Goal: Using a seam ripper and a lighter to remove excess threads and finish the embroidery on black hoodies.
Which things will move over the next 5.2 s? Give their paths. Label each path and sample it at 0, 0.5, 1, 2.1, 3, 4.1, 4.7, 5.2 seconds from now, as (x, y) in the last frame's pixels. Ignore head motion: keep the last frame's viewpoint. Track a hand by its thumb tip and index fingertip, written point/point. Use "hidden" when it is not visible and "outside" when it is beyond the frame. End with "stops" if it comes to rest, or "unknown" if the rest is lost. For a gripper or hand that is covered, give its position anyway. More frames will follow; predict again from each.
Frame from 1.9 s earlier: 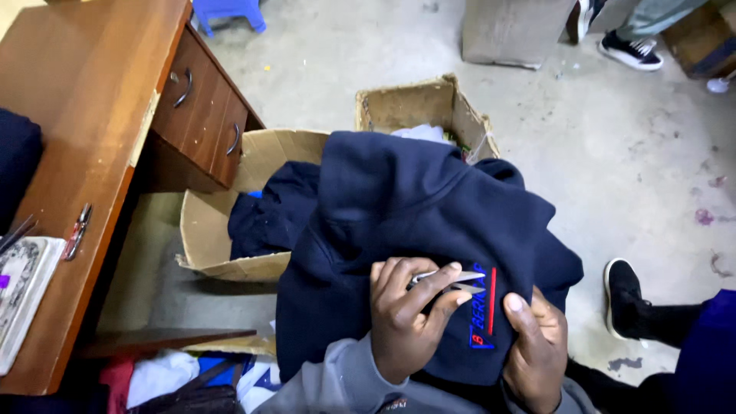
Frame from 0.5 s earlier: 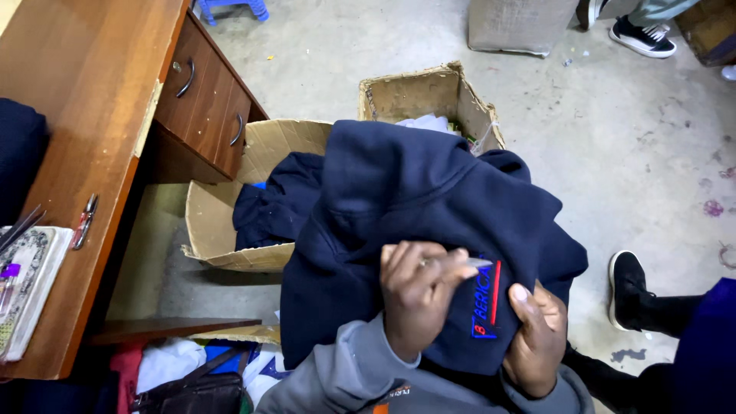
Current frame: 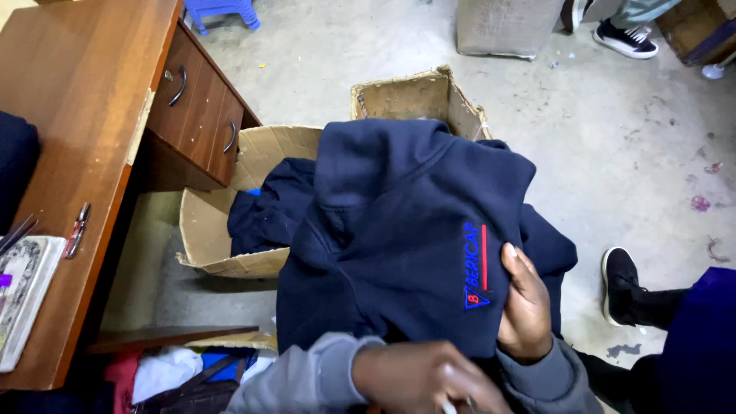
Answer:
small metal thread snips: (458, 406) (468, 377) (472, 366) (416, 267) (410, 266) (294, 235) (266, 93) (340, 184)
dark hoodie with embroidered logo: (414, 241) (420, 233) (415, 243) (435, 258) (400, 246) (426, 208) (535, 360) (535, 360)
dark hoodie with embroidered logo: (276, 207) (276, 207) (276, 207) (276, 207) (276, 207) (288, 211) (116, 6) (413, 110)
left hand: outside (454, 379)/(488, 381) (478, 340)/(521, 320) (414, 268)/(443, 237) (420, 264)/(434, 243) (300, 222)/(302, 226) (243, 38)/(243, 8) (364, 192)/(312, 157)
right hand: (505, 248)/(482, 233) (517, 235)/(490, 218) (518, 244)/(481, 280) (525, 268)/(520, 260) (453, 209)/(452, 182) (460, 260)/(444, 231) (393, 227)/(387, 157) (491, 27)/(460, 30)

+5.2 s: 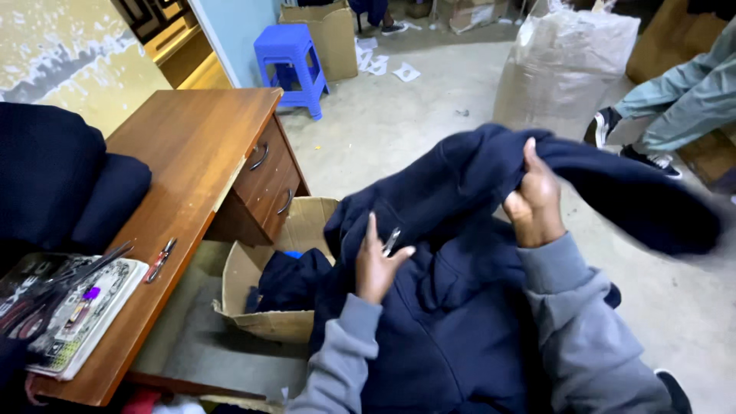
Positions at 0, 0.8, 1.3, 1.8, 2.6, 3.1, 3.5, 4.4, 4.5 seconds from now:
small metal thread snips: (391, 241) (472, 404) outside (377, 302) outside (405, 317) outside (488, 404) (484, 400)
dark hoodie with embroidered logo: (471, 184) (461, 285) (469, 310) (476, 313) (503, 306) (512, 316) stops
left hand: (412, 251)/(371, 216) (486, 413)/(456, 407) outside (388, 324)/(385, 276) outside (417, 314)/(423, 304) outside/(498, 408) (480, 410)/(505, 400) (482, 411)/(499, 403)
right hand: (531, 135)/(506, 134) (643, 235)/(635, 224) (573, 321)/(593, 293) (473, 390)/(481, 378) (591, 392)/(590, 357) (597, 354)/(581, 334) (661, 305)/(659, 282) (563, 384)/(543, 345) (556, 365)/(551, 357)

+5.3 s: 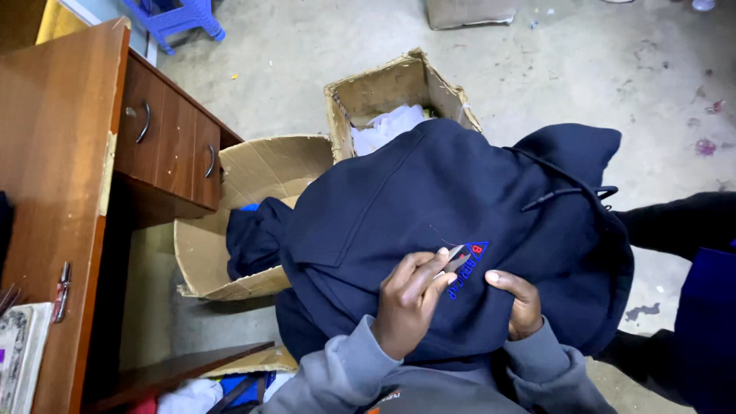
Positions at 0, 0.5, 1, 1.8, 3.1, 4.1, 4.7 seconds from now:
small metal thread snips: (453, 259) (461, 255) (462, 256) (436, 252) (452, 252) (423, 288) (427, 285)
left hand: (449, 275)/(446, 253) (454, 268)/(455, 251) (455, 270)/(459, 252) (435, 258)/(447, 249) (445, 254)/(451, 245) (421, 294)/(425, 281) (426, 292)/(432, 277)
right hand: (491, 278)/(461, 271) (489, 279)/(461, 275) (490, 280)/(461, 274) (491, 282)/(462, 277) (489, 283)/(474, 282) (489, 290)/(480, 299) (488, 294)/(493, 310)

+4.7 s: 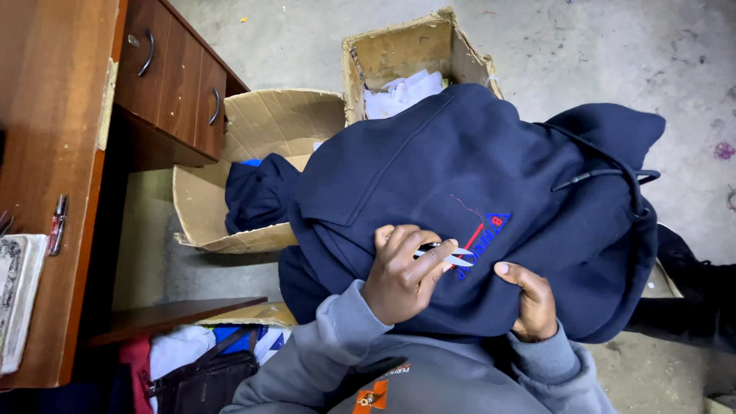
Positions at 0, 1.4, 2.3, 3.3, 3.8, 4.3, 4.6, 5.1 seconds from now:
right hand: (501, 271)/(504, 286) (498, 271)/(491, 275) (496, 277)/(499, 283) (499, 271)/(509, 290) (496, 272)/(483, 272) (496, 274)/(503, 290) stops

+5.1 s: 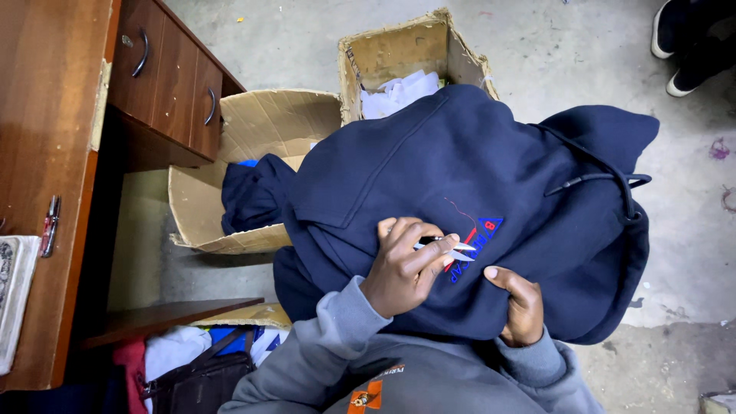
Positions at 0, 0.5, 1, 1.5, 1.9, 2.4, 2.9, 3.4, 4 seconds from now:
small metal thread snips: (453, 247) (454, 249) (455, 247) (457, 244) (455, 245) (454, 243) (455, 242) (431, 265) (423, 269)
left hand: (450, 254)/(460, 241) (447, 252)/(459, 243) (454, 251)/(461, 242) (456, 251)/(462, 236) (449, 250)/(459, 235) (443, 249)/(459, 237) (445, 246)/(460, 241) (431, 275)/(438, 258) (423, 278)/(431, 264)
right hand: (489, 274)/(498, 288) (487, 274)/(492, 283) (486, 274)/(491, 283) (487, 279)/(501, 296) (485, 284)/(486, 290) (485, 286)/(483, 285) stops

